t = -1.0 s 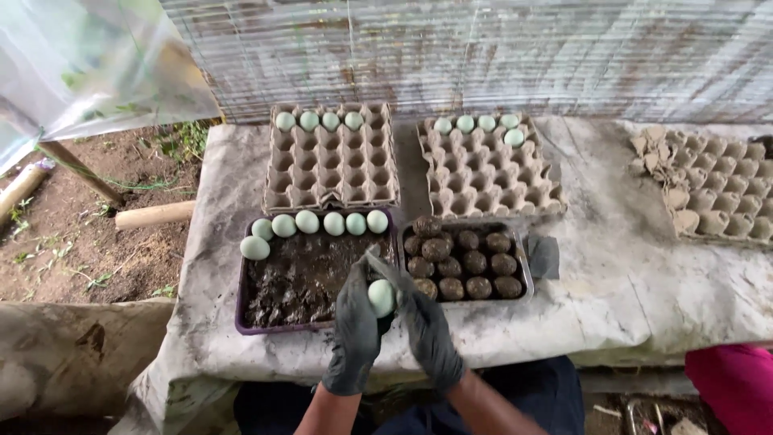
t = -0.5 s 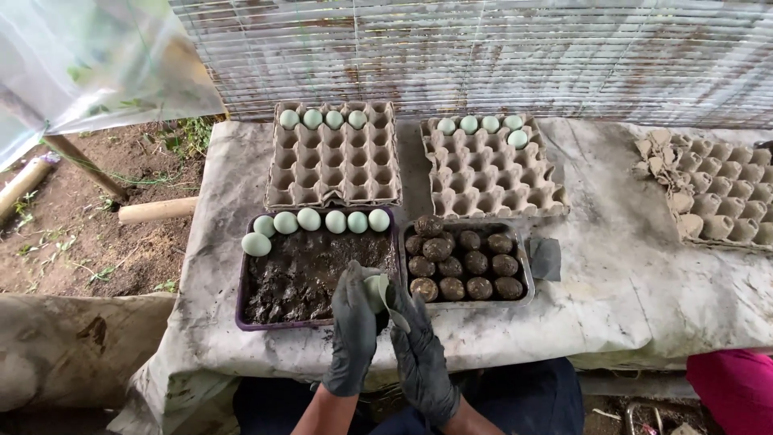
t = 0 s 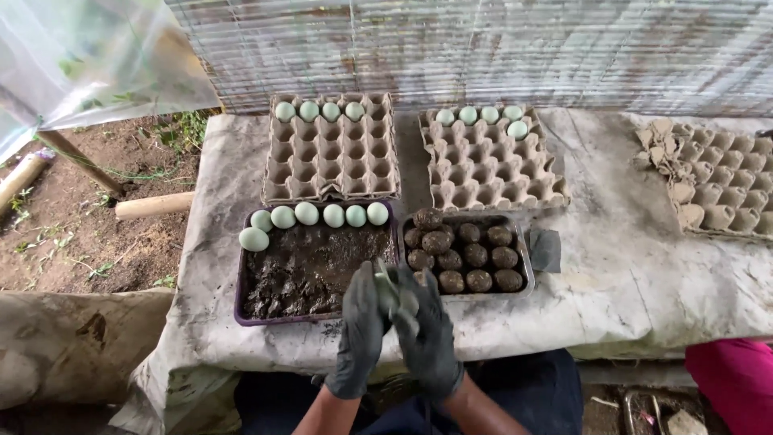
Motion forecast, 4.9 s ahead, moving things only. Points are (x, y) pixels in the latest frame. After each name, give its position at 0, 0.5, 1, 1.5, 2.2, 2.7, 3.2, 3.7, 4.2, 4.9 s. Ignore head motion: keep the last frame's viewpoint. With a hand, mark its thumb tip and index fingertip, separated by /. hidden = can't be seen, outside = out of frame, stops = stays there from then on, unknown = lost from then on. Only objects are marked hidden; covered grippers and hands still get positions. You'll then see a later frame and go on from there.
pale blue-green egg: (384, 294) (378, 291) (372, 289) (383, 305) (395, 301) (387, 295) (381, 295) (374, 288) (381, 283) (398, 309)
gray-green sandpaper piece: (397, 300) (387, 277) (386, 286) (385, 295) (403, 285) (405, 292) (394, 281) (381, 294) (396, 284) (412, 274)
left hand: (380, 286)/(373, 267) (373, 276)/(393, 286) (355, 266)/(382, 277) (364, 277)/(388, 278) (381, 283)/(396, 266) (365, 280)/(378, 270) (362, 278)/(387, 269) (354, 274)/(393, 274) (364, 290)/(371, 267) (417, 325)/(390, 296)
right hand: (396, 312)/(397, 276) (397, 305)/(387, 267) (389, 316)/(378, 278) (395, 331)/(391, 289) (408, 309)/(396, 271) (403, 315)/(399, 271) (397, 305)/(392, 265) (394, 330)/(384, 288) (393, 324)/(381, 292) (424, 299)/(414, 283)

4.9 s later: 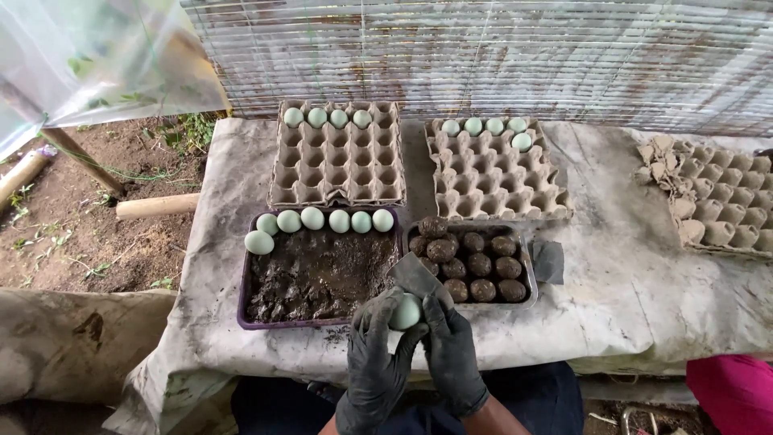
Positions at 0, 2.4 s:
pale blue-green egg: (403, 312) (348, 317)
gray-green sandpaper piece: (417, 277) (393, 415)
left hand: (422, 328)/(396, 299) (351, 323)/(342, 302)
right hand: (428, 302)/(418, 286) (426, 413)/(406, 401)

